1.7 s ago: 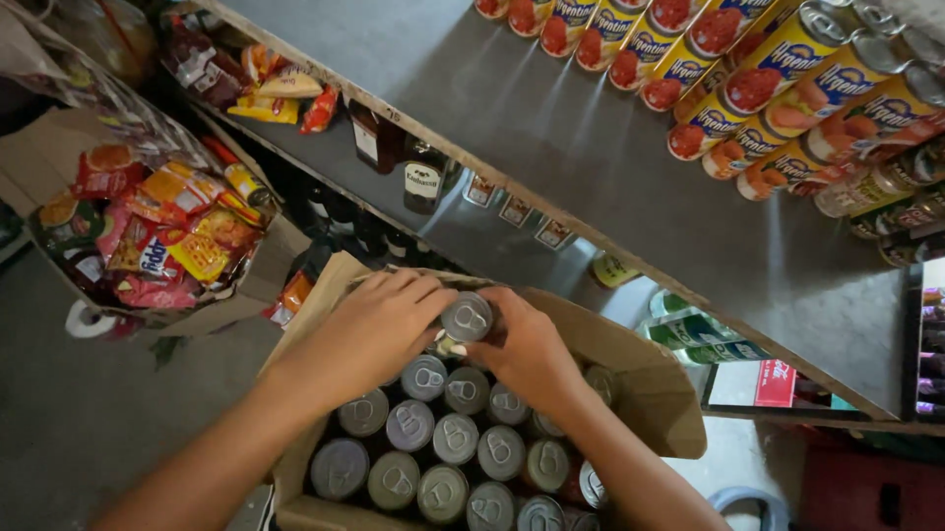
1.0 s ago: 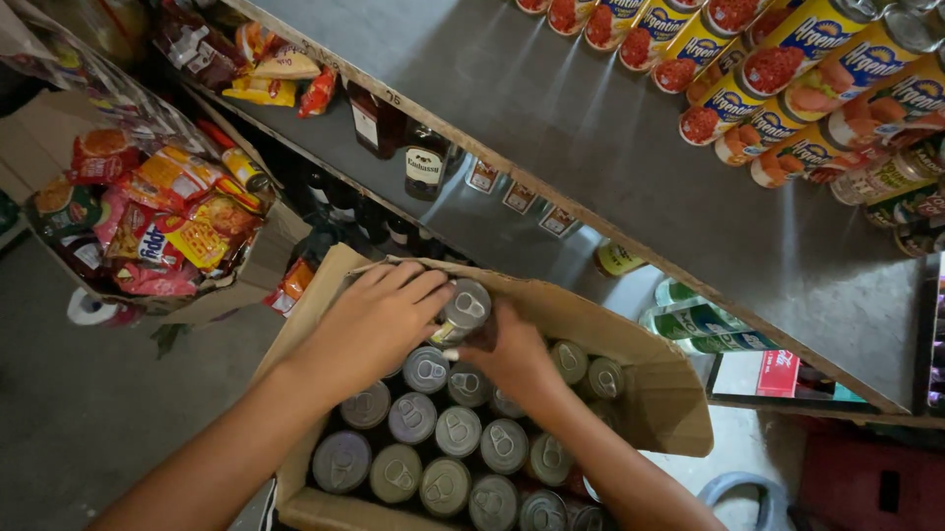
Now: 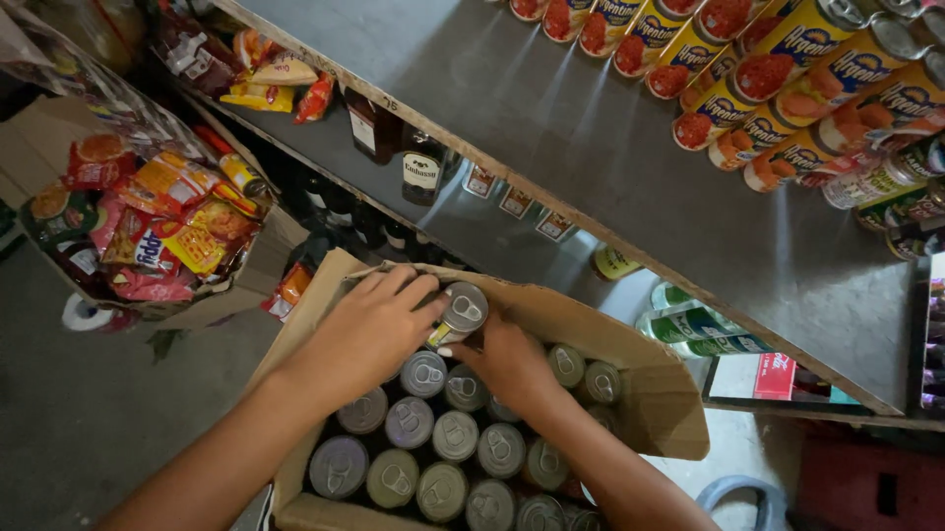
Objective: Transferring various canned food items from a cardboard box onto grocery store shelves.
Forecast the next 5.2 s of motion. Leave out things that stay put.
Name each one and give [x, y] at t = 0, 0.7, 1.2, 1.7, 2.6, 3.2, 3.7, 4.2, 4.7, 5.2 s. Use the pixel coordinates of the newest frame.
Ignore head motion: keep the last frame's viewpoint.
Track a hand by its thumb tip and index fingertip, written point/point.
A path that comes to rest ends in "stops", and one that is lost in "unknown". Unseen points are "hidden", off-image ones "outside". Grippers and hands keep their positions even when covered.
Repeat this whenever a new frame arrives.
yellow-labeled pull-tab can: [461, 314] [467, 338] [467, 338] [467, 338] [467, 338] [467, 338] [467, 338] [467, 338] hidden hidden
dark green Young's Town sardines can: hidden hidden outside outside outside outside hidden hidden [643, 314] [547, 333]
left hand: [417, 334]/[441, 299] [452, 333]/[480, 291] [753, 174]/[886, 97] outside outside outside unknown
right hand: [450, 348]/[470, 310] [524, 334]/[534, 317] outside outside outside outside outside outside [611, 346]/[671, 308] [531, 351]/[566, 332]

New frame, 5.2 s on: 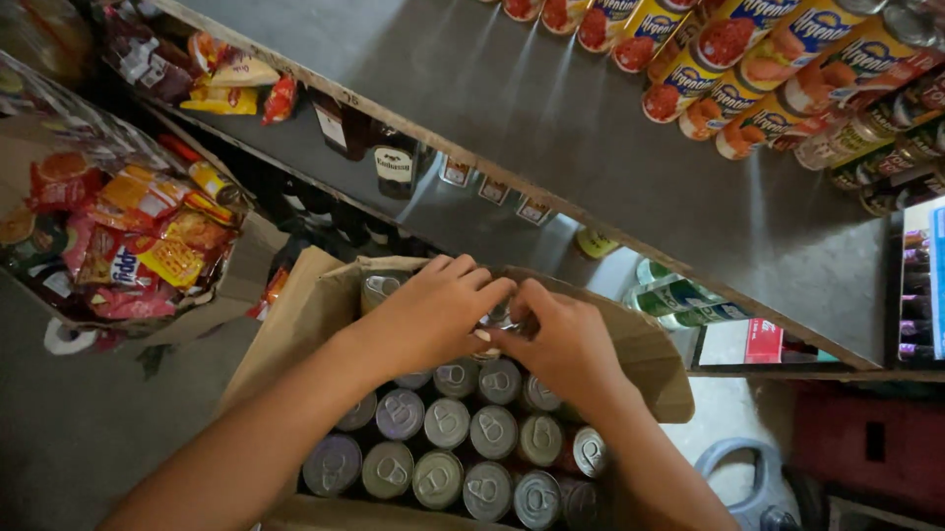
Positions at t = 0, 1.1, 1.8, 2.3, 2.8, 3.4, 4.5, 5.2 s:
dark green Young's Town sardines can: [502, 316] [496, 315] [488, 317] [489, 319] hidden hidden hidden [820, 498]
left hand: [491, 346]/[505, 295] [476, 331]/[497, 290] [476, 342]/[495, 297] [474, 342]/[493, 300] [483, 314]/[483, 293] [910, 230]/outside outside unknown
right hand: [490, 334]/[524, 313] [503, 341]/[518, 313] [473, 349]/[488, 319] [474, 355]/[491, 311] [529, 324]/[551, 294] outside outside outside

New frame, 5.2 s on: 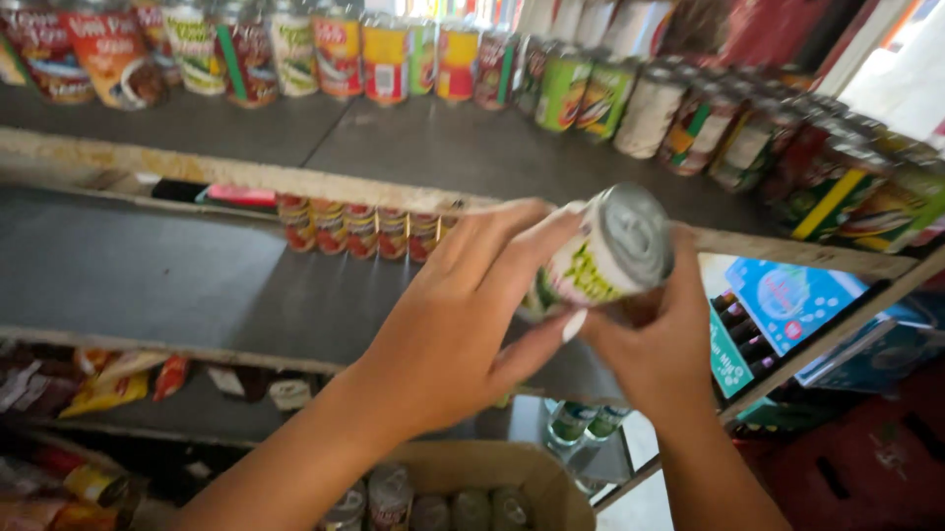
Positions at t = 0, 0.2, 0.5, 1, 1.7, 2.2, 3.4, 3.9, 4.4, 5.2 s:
white Young's Town can: [602, 254] [528, 329] [470, 395] [447, 464] [433, 482] [434, 480] hidden hidden hidden hidden
dark green can with yellow stripe: [827, 192] [827, 192] [827, 192] [827, 192] [827, 192] [827, 192] [827, 192] [847, 200] [832, 194] [659, 259]
left hand: [574, 319]/[574, 219] [505, 391]/[486, 290] [448, 434]/[425, 349] [431, 497]/[420, 427] [413, 505]/[416, 448] [410, 507]/[418, 456] [721, 258]/[743, 211] [815, 204]/[789, 132] [832, 226]/[801, 189] [697, 303]/[652, 209]
right hand: [569, 308]/[621, 226] [512, 385]/[547, 294] [462, 451]/[480, 378] [431, 507]/[453, 456] [415, 512]/[435, 458] [417, 514]/[440, 459] [789, 271]/[845, 222] [834, 241]/[886, 207] [812, 229]/[874, 199] [640, 309]/[693, 238]

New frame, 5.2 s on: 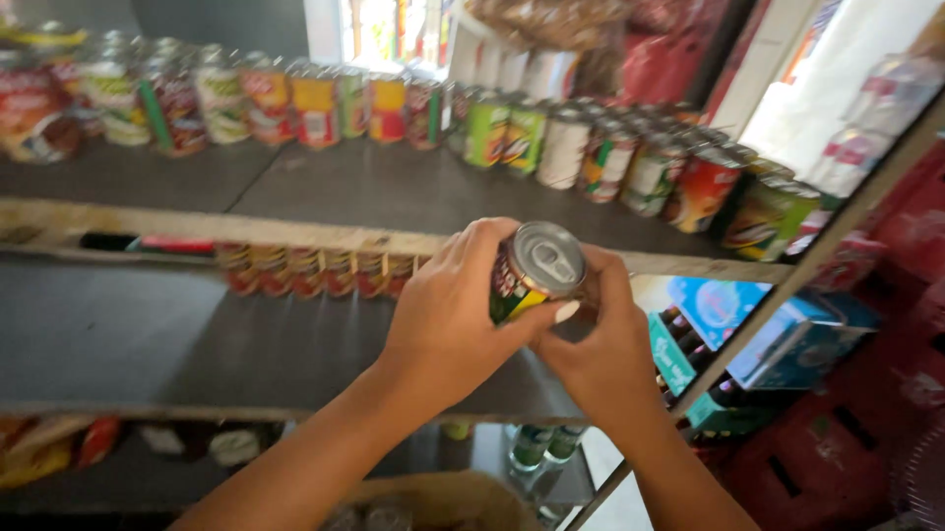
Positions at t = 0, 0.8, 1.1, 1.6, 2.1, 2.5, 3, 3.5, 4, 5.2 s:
dark green can with yellow stripe: [533, 273] [391, 435] [398, 469] [417, 498] [413, 509] [406, 512] [404, 509] [406, 511] [407, 506] hidden
left hand: [560, 308]/[516, 229] [410, 458]/[371, 412] [408, 495]/[378, 454] [413, 526]/[394, 487] outside/[383, 488] outside/[375, 497] outside/[383, 478] [363, 527]/[383, 470] [361, 524]/[382, 471] [616, 329]/[632, 286]
right hand: [530, 319]/[570, 253] [407, 475]/[420, 413] [408, 509]/[420, 452] outside/[436, 475] outside/[431, 486] outside/[425, 493] outside/[424, 488] outside/[428, 489] outside/[429, 486] [760, 308]/[809, 273]

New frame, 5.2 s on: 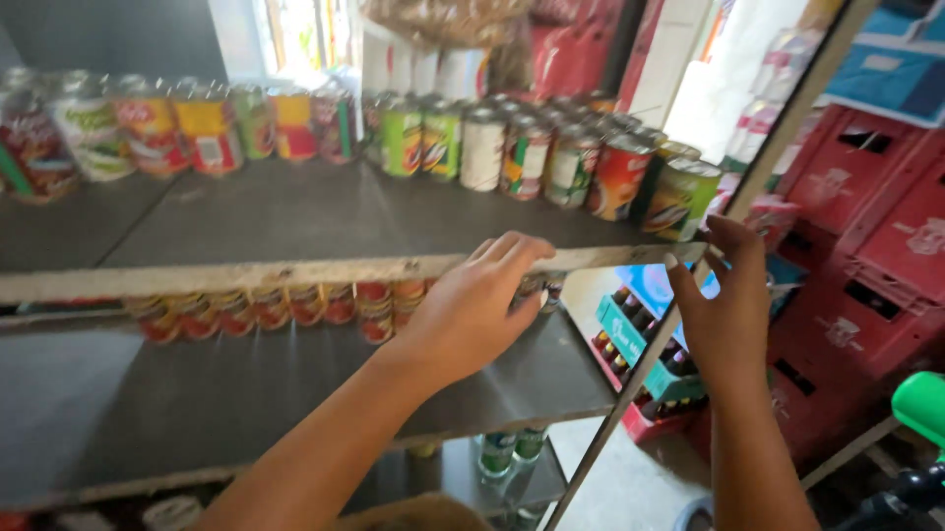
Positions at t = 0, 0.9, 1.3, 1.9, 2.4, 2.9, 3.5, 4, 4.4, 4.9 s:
lime green can: [679, 199] [638, 194] [625, 203] [477, 358] [422, 468] [434, 511] [418, 524] [417, 523] outside outside
left hand: [537, 303]/[546, 258] [637, 217]/[620, 188] [610, 237]/[588, 181] [479, 403]/[432, 336] [423, 487]/[393, 447] outside/[409, 505] outside/[387, 516] outside/[391, 510] outside/[392, 513] [359, 482]/[366, 439]
right hand: [670, 265]/[707, 225] [637, 217]/[678, 182] [613, 242]/[657, 186] [498, 398]/[519, 319] [446, 495]/[446, 422] outside/[434, 471] outside/[411, 492] outside/[417, 496] outside/[419, 497] [412, 485]/[391, 448]

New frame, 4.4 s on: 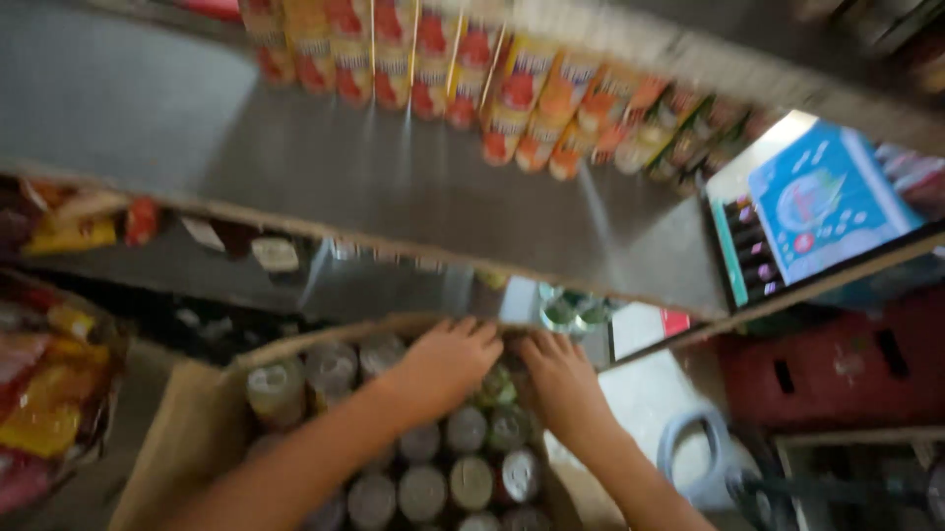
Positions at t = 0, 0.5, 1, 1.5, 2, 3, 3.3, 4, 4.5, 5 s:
red Young's Town can with green stripe: outside outside outside outside outside outside outside outside [279, 362] [261, 455]
left hand: [474, 370]/[489, 350] [495, 318]/[511, 278] outside outside outside outside outside [223, 57]/outside [277, 412]/[206, 331] [252, 497]/[227, 427]
right hand: [525, 382]/[518, 346] [537, 338]/[528, 296] outside outside outside outside outside [265, 102]/outside [303, 425]/[300, 339] [297, 483]/[295, 435]

